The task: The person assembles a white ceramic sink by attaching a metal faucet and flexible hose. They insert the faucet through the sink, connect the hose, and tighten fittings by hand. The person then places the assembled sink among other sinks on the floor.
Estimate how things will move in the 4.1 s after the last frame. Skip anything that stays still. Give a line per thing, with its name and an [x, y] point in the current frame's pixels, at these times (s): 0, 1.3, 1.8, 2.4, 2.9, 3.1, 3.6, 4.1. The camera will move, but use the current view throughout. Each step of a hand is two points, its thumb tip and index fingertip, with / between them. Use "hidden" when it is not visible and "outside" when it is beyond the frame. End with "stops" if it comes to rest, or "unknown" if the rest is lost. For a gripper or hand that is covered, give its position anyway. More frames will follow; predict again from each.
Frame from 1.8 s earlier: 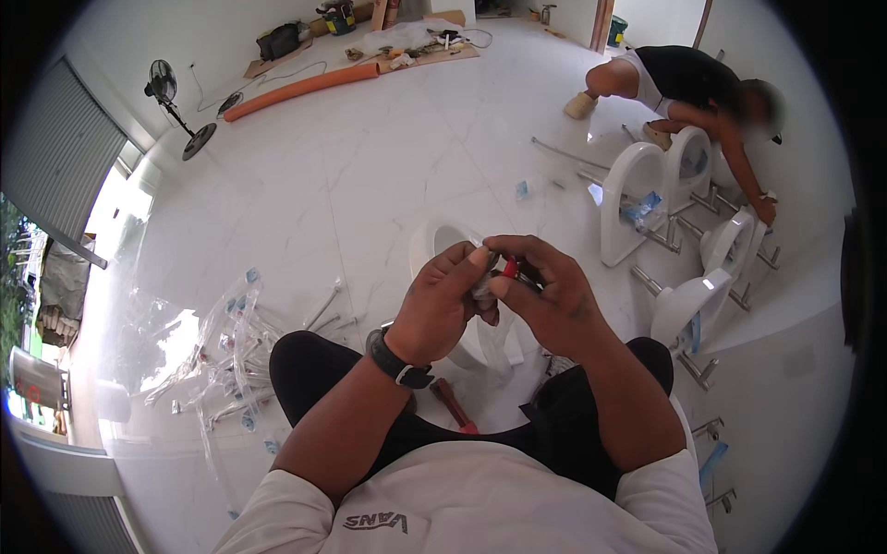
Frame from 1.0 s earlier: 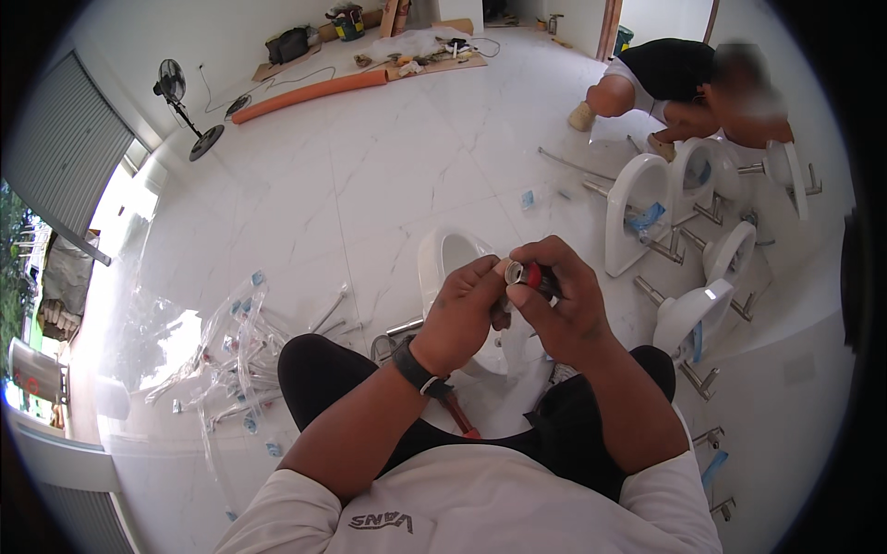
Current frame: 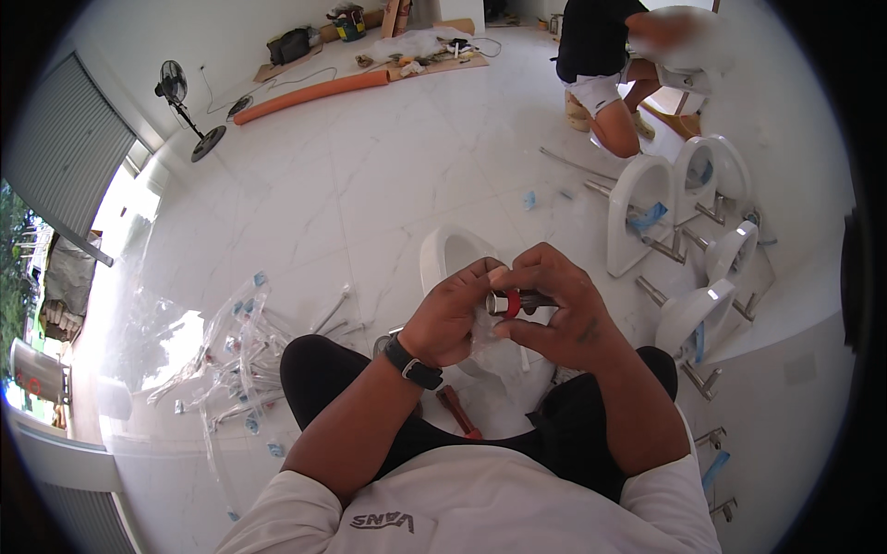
braided flexible hose with red wing nut: [518, 302] [529, 292] [522, 288] [537, 275] [563, 312] [538, 322] [542, 405] [580, 396]
clear plastic hose wrapper: [488, 332] [502, 333] [506, 326] [511, 333] [478, 322] [498, 290] [588, 275] [241, 279]
left hand: [490, 263]/[513, 278] [508, 272]/[511, 289] [505, 254]/[519, 281] [507, 262]/[500, 292] [479, 288]/[479, 292] [473, 283]/[472, 269] [488, 367]/[489, 340] [220, 266]/[221, 260]
right hand: [502, 334]/[497, 285] [515, 296]/[524, 276] [519, 299]/[519, 262] [516, 285]/[524, 260] [565, 266]/[586, 226] [512, 329]/[520, 294] [552, 317]/[557, 289] [626, 257]/[621, 263]

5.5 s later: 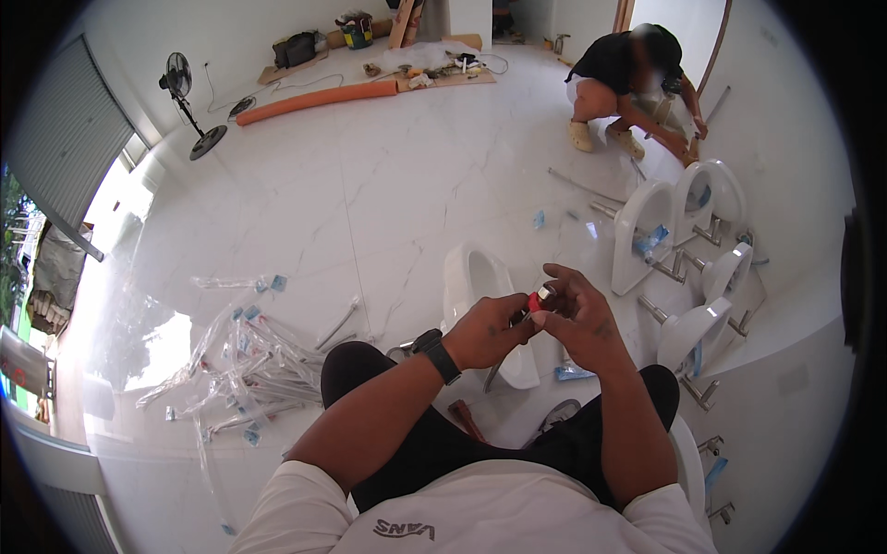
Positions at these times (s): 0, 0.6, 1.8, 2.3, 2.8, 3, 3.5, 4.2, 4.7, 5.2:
braided flexible hose with red wing nut: [518, 317] [505, 282] [618, 350] [590, 366] [635, 365] stops
white ceramic sink with faucet and drain pipe: [485, 298] [485, 298] [485, 298] [502, 314] [490, 318] [494, 321] [515, 316] [549, 232] [444, 330] [417, 388]
left hand: [540, 319]/[536, 317] [538, 321]/[525, 320] [455, 337]/[475, 307] [453, 319]/[465, 315] [450, 318]/[460, 318] [458, 326]/[470, 327] [499, 314]/[509, 300] [609, 250]/[524, 165] [274, 344]/[307, 328] [296, 400]/[317, 386]
right hand: [540, 314]/[546, 271] [544, 313]/[545, 282] [636, 280]/[625, 278] [588, 335]/[587, 336] [530, 365]/[537, 365] [521, 375]/[519, 390] [556, 339]/[546, 346] [586, 264]/[535, 265] [533, 266]/[526, 269] [455, 317]/[476, 316]

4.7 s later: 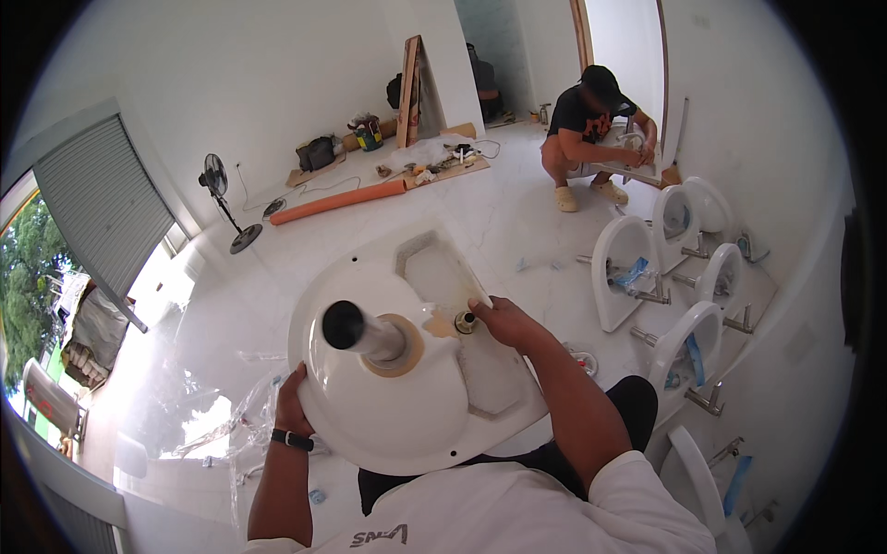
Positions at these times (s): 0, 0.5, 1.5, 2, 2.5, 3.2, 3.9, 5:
braided flexible hose with red wing nut: [583, 361] [583, 361] [583, 361] [569, 426] [539, 375] [474, 264] [425, 319] [364, 297]
white ceramic sink with faucet and drain pipe: [413, 353] [406, 409] [418, 406] [409, 376] [394, 369] [381, 383] [384, 394] [395, 405]
left hand: [299, 364]/[322, 357] [315, 421]/[333, 414] [337, 354]/[336, 353] [343, 355]/[337, 349] [360, 359]/[354, 351] [348, 322]/[366, 354] [389, 321]/[409, 326] [370, 287]/[401, 304]
right hand: [468, 300]/[480, 309] [431, 352]/[454, 355] [438, 363]/[451, 380] [566, 413]/[569, 420] [559, 367]/[556, 363] [517, 311]/[524, 307] [453, 363]/[462, 367] [464, 349]/[468, 345]

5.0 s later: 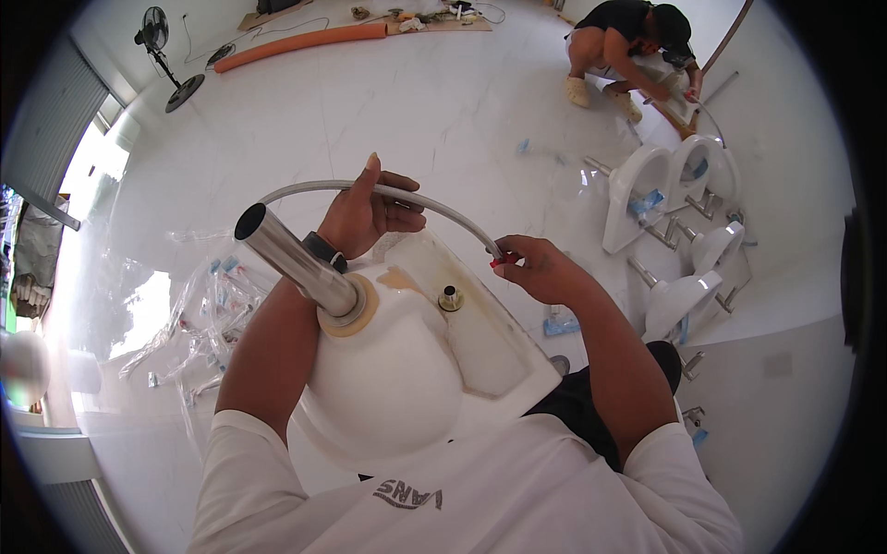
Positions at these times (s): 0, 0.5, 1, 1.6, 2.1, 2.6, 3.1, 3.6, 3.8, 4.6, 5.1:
braided flexible hose with red wing nut: [388, 191] [387, 174] [382, 168] [386, 178] [379, 183] [379, 182] [379, 180] [387, 183] [386, 182] [394, 184] [399, 186]
left hand: [369, 157]/[411, 187] [425, 217]/[432, 207] [425, 229]/[438, 220] [420, 224]/[430, 217] [424, 232]/[425, 226] [423, 231]/[423, 221] [422, 233]/[423, 222] [422, 231]/[423, 223] [424, 231]/[426, 220] [420, 226]/[419, 214] [419, 225]/[419, 214]
right hand: [500, 269]/[499, 260] [452, 286]/[446, 272] [458, 294]/[445, 274] [458, 292]/[450, 282] [454, 297]/[451, 285] [451, 296]/[443, 271] [451, 301]/[443, 273] [454, 299]/[442, 264] [454, 299]/[445, 271] [449, 296]/[435, 264] [452, 296]/[437, 269]

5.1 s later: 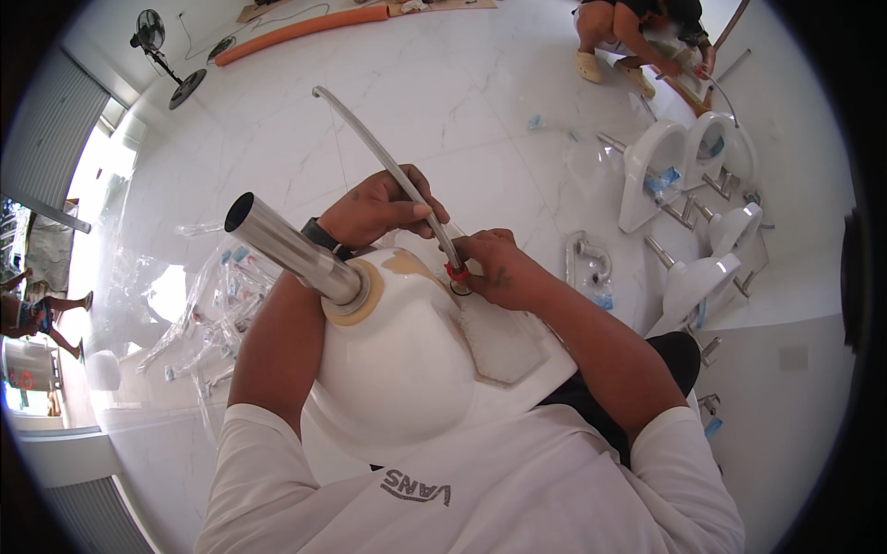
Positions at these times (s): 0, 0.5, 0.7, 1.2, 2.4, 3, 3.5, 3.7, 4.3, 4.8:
right hand: [462, 281]/[446, 253] [468, 283]/[453, 256] [462, 286]/[462, 263] [461, 283]/[459, 268] [466, 296]/[467, 269] [458, 287]/[465, 266] [469, 284]/[460, 260] [461, 284]/[464, 265] [470, 292]/[480, 276] [464, 281]/[461, 258]

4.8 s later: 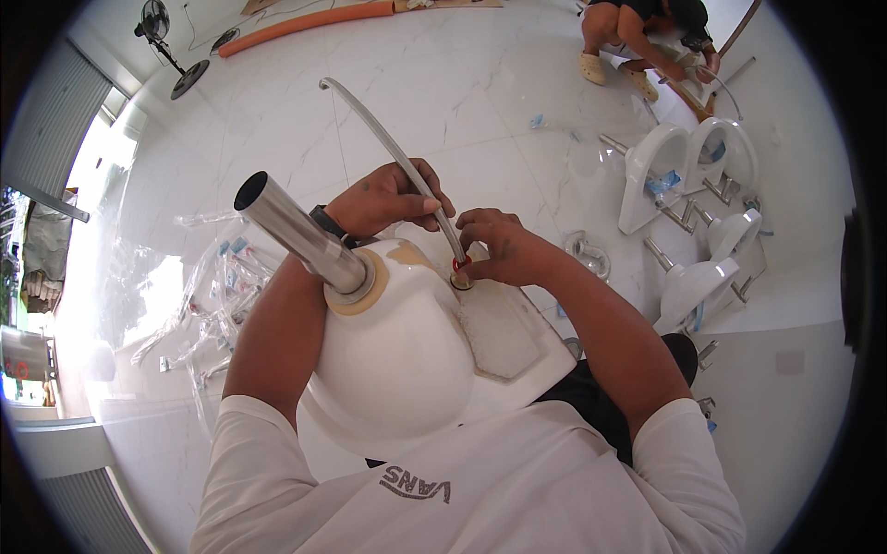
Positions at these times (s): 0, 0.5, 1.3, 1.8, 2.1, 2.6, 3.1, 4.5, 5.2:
right hand: [465, 276]/[462, 253] [467, 278]/[472, 262] [475, 306]/[476, 285] [466, 274]/[465, 255] [472, 282]/[489, 265] [467, 281]/[466, 257] [458, 284]/[468, 265] [457, 283]/[475, 281] [477, 284]/[453, 261]

